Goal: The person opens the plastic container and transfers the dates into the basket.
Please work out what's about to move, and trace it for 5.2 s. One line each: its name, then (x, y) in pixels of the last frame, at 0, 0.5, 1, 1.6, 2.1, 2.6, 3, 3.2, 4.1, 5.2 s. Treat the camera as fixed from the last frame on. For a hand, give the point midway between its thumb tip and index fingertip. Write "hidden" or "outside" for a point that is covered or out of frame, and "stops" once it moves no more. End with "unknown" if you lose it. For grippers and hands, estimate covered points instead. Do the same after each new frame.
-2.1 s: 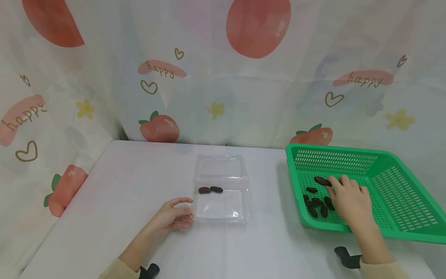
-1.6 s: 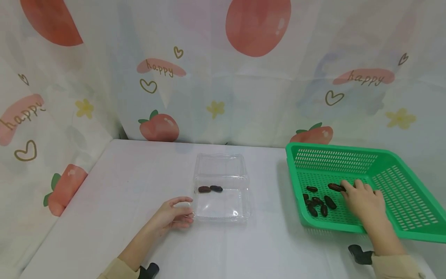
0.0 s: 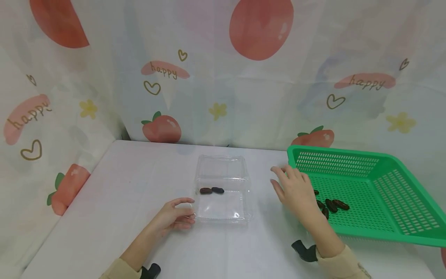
dark brown date: (217, 190) (217, 190) (217, 190) (217, 191) (217, 193) (220, 185) (239, 180) (254, 178) (308, 172) (306, 192)
right hand: (280, 176) (242, 183) (229, 191) (229, 193) (229, 194) (232, 187) (251, 183) (266, 181) (317, 176) (315, 187)

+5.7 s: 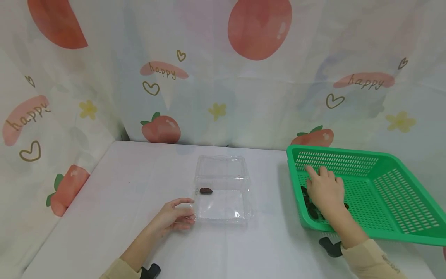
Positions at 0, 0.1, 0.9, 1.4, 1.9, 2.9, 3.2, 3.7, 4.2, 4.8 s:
reddish-brown date: (206, 191) (206, 191) (206, 191) (206, 191) (205, 191) (208, 191) (216, 186) (248, 178) (294, 172) (339, 180)
right hand: (313, 174) (307, 171) (243, 181) (220, 191) (218, 193) (220, 192) (229, 188) (260, 181) (304, 176) (348, 183)

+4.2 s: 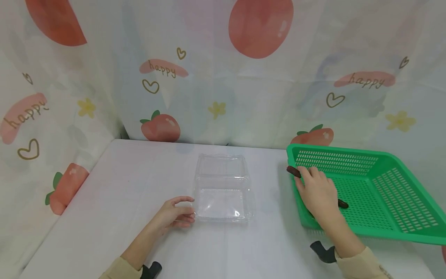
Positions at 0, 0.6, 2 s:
reddish-brown date: (294, 171) (339, 179) (336, 196)
right hand: (304, 175) (348, 183) (352, 193)

